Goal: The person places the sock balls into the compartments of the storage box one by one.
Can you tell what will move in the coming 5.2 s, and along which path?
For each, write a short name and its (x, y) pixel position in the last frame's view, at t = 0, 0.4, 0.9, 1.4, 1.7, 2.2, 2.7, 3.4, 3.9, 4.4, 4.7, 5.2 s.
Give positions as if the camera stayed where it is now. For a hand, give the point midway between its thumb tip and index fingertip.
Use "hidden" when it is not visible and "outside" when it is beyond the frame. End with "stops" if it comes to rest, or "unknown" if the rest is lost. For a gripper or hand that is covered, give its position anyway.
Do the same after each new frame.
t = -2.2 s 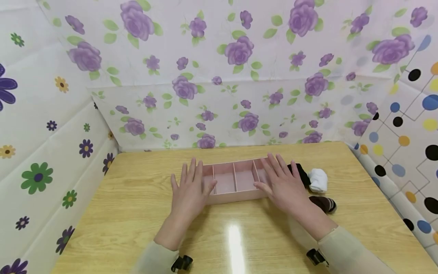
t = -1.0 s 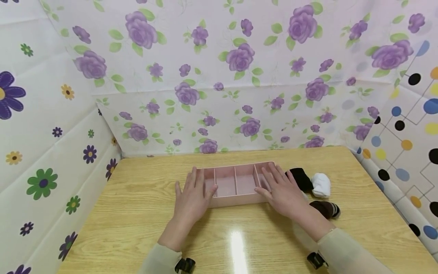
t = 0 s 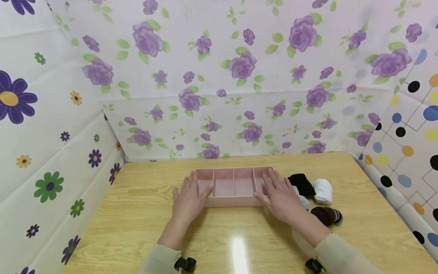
white sock ball: (323, 191) (323, 191) (323, 191) (323, 191) (323, 191) (323, 191) (323, 191) (323, 191) (322, 192) (323, 190) (322, 179) (303, 175)
right hand: (256, 182) (256, 182) (263, 180) (271, 176) (279, 174) (293, 176) (312, 175) (313, 182) (314, 189) (315, 186) (314, 177) (296, 172)

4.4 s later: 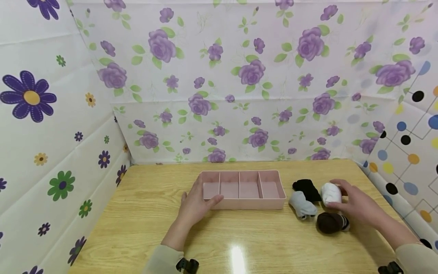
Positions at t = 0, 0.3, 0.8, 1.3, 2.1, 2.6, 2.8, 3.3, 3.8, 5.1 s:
white sock ball: (331, 195) (330, 184) (311, 179) (292, 177) (275, 180) (269, 189) stops
right hand: (322, 191) (321, 183) (303, 176) (286, 174) (268, 178) (270, 177) (274, 177) (289, 183) (305, 192) (323, 212)

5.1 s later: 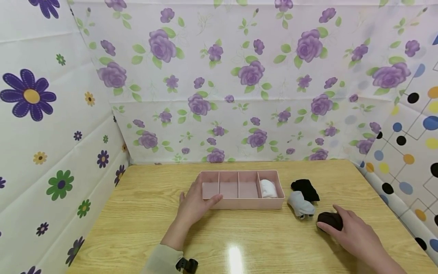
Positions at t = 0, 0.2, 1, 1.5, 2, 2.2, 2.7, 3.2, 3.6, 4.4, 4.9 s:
brown striped sock ball: (331, 221) (331, 222) (329, 213) (322, 198) (314, 190) (309, 187) (296, 181) (279, 175) (270, 176) (254, 181) (250, 190)
right hand: (321, 211) (321, 211) (317, 205) (310, 192) (301, 184) (297, 182) (284, 175) (269, 174) (261, 172) (245, 179) (242, 179)

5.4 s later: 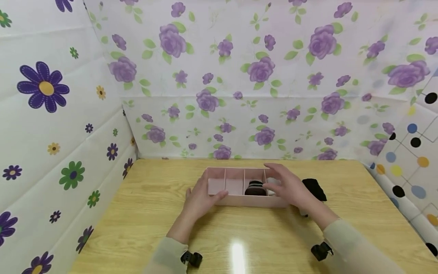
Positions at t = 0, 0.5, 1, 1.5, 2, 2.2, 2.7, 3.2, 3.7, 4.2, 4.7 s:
right hand: (261, 174) (275, 173) (289, 174) (301, 176) (308, 178) (310, 180) (310, 188) (307, 187) (307, 187) (307, 188) (310, 178)

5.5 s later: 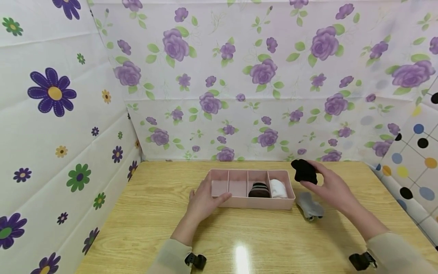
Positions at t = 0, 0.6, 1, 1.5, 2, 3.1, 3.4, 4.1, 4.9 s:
black sock ball: (305, 171) (286, 170) (272, 172) (256, 173) (245, 176) (238, 188) stops
right hand: (299, 170) (281, 170) (267, 170) (251, 171) (242, 174) (237, 178) (240, 178) (256, 181) (288, 186)

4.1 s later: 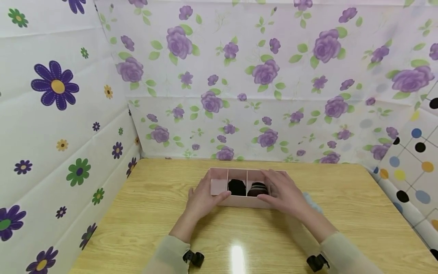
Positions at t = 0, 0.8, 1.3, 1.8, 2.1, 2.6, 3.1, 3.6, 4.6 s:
gray sock ball: (313, 203) (313, 203) (313, 203) (309, 206) (309, 207) (310, 209) (312, 206) (315, 198) (292, 185)
right hand: (256, 181) (287, 186) (299, 192) (298, 199) (298, 202) (299, 204) (302, 201) (304, 191) (284, 176)

